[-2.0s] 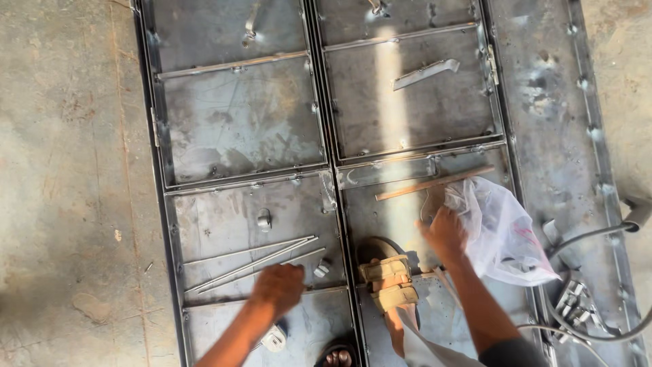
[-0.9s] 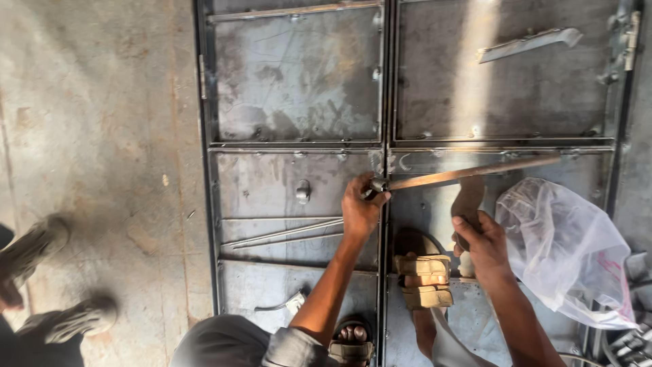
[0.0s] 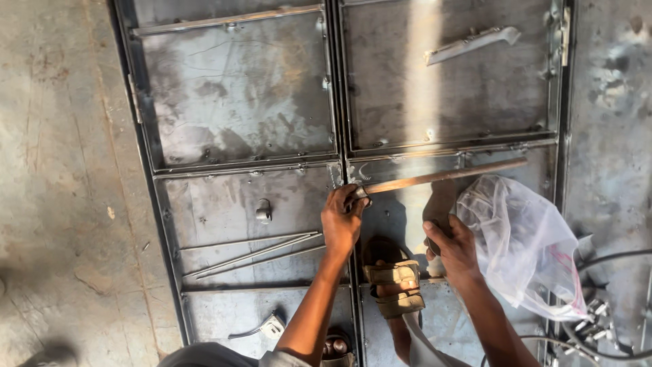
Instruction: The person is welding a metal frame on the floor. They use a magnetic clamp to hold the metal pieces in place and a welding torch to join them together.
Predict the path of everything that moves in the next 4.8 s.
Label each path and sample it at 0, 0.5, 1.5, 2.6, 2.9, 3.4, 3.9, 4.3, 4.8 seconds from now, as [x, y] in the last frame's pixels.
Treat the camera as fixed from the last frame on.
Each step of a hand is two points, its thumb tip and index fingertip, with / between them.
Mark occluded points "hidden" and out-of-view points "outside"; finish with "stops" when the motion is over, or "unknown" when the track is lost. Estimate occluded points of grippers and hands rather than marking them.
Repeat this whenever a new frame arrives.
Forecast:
sliding door bolt with slotted hasp: [444, 181] [418, 170] [417, 174] [411, 175] [412, 172] [415, 176] stops
small steel bolt guide bracket: [359, 192] [352, 172] stops
small steel bolt guide bracket: [264, 211] [264, 211] [264, 211] [500, 192] [493, 169] [497, 165] [477, 171] [427, 171] [428, 173]
small steel bolt guide bracket: [349, 203] [343, 203] [332, 202] [384, 207] [385, 211] [386, 214] [389, 219] hidden hidden
left hand: [363, 200]/[353, 186] [347, 174]/[351, 158] [339, 195]/[333, 181] [402, 205]/[394, 198] [407, 209]/[405, 204] [408, 213]/[402, 211] [404, 216]/[405, 199] [413, 207]/[405, 204] [412, 206]/[406, 202]
right hand: [427, 225]/[429, 226] [398, 208]/[400, 209] [393, 211]/[405, 207] [485, 195]/[498, 182] [481, 174]/[488, 158] [487, 173]/[496, 148] [472, 175]/[470, 156] [427, 178]/[422, 159] [429, 180]/[425, 166]

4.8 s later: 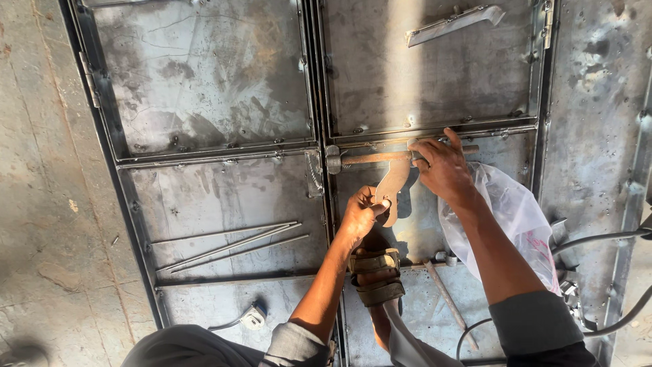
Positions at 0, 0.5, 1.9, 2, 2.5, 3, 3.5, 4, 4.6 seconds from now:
sliding door bolt with slotted hasp: [399, 163] [397, 159] [407, 153] [407, 152] [409, 153] [407, 154] [408, 154] [403, 158] [398, 161]
left hand: [399, 192]/[392, 188] [400, 184]/[395, 175] [326, 155]/[324, 151] [327, 153]/[325, 150] [330, 152]/[328, 149] [330, 155]/[329, 151] [330, 157]/[329, 155] [331, 167]/[334, 150] [322, 168]/[331, 152]
right hand: [417, 164]/[412, 149] [415, 185]/[419, 183] [393, 200]/[395, 195] [393, 200]/[395, 196] [394, 201]/[397, 198] [393, 203]/[396, 197] [392, 202]/[395, 196] [388, 205]/[390, 197] [413, 175]/[425, 146]

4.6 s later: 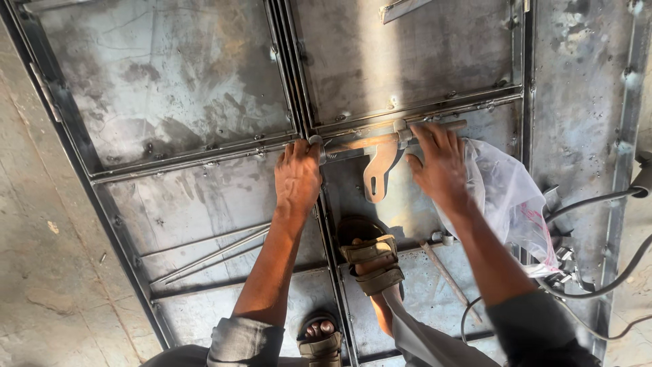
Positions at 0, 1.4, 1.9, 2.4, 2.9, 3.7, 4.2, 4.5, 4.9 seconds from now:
left hand: [309, 160]/[317, 142] [312, 159]/[316, 142] [321, 169]/[311, 134] [319, 166]/[311, 137] [319, 167]/[310, 138] [313, 165]/[311, 153] [314, 164]/[311, 154] [319, 173]/[308, 142] [319, 173]/[309, 138]
right hand: [405, 157]/[414, 126] [404, 157]/[399, 118] stops

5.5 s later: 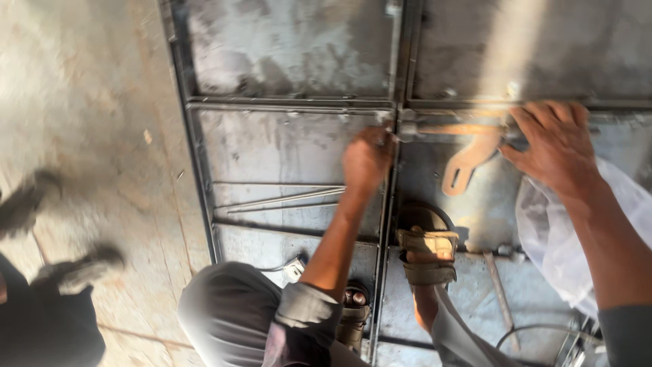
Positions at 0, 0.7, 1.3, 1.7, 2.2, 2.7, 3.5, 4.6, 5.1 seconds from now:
sliding door bolt with slotted hasp: [487, 136] [477, 137] [491, 127] [492, 128] [492, 129] [492, 130] [511, 136] [498, 141] [498, 141]
small steel bolt guide bracket: [383, 137] [391, 131] [394, 131] [395, 131] [384, 162] [382, 163] [398, 131] [396, 123] hidden
left hand: [394, 134]/[388, 122] [403, 121]/[404, 106] [403, 124]/[407, 103] [402, 122]/[403, 105] [387, 157]/[386, 146] [384, 158]/[383, 148] [408, 133]/[409, 128] [404, 115]/[406, 110] [411, 121]/[407, 121]
right hand: [504, 151]/[516, 111] [463, 152]/[466, 113] [420, 131]/[418, 114] [416, 134]/[417, 107] [415, 140]/[419, 99] [416, 140]/[419, 102] [441, 152]/[451, 120] [436, 137]/[440, 117] [594, 339]/[618, 338]

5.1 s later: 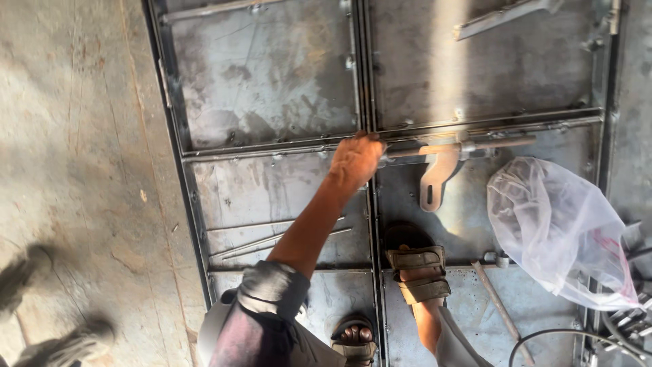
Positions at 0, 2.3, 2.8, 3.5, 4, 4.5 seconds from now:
welding electrode holder with cable: hidden hidden hidden [468, 215] [440, 214] [439, 210]
left hand: [382, 150]/[379, 151] outside outside [371, 146]/[358, 138] [375, 154]/[360, 151] [374, 153]/[358, 151]

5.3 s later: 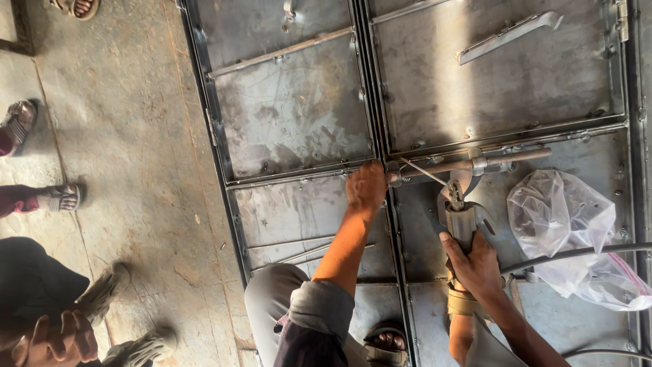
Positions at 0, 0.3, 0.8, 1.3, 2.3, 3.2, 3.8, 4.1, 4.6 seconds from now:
welding electrode holder with cable: [461, 224] [459, 223] [458, 223] [458, 221] [491, 293] [436, 268] stops
left hand: [394, 176]/[378, 172] [394, 175]/[377, 171] [384, 172]/[376, 171] [382, 170]/[378, 170] [402, 167]/[395, 163] [400, 161]/[399, 158] [401, 158]/[401, 157] [403, 154]/[405, 151] [404, 155]/[403, 149]
right hand: [444, 238]/[458, 245] [440, 234]/[456, 243] [441, 235]/[454, 238] [441, 235]/[455, 241] [489, 318]/[508, 312] [445, 290]/[435, 278] [437, 285]/[453, 262] stops

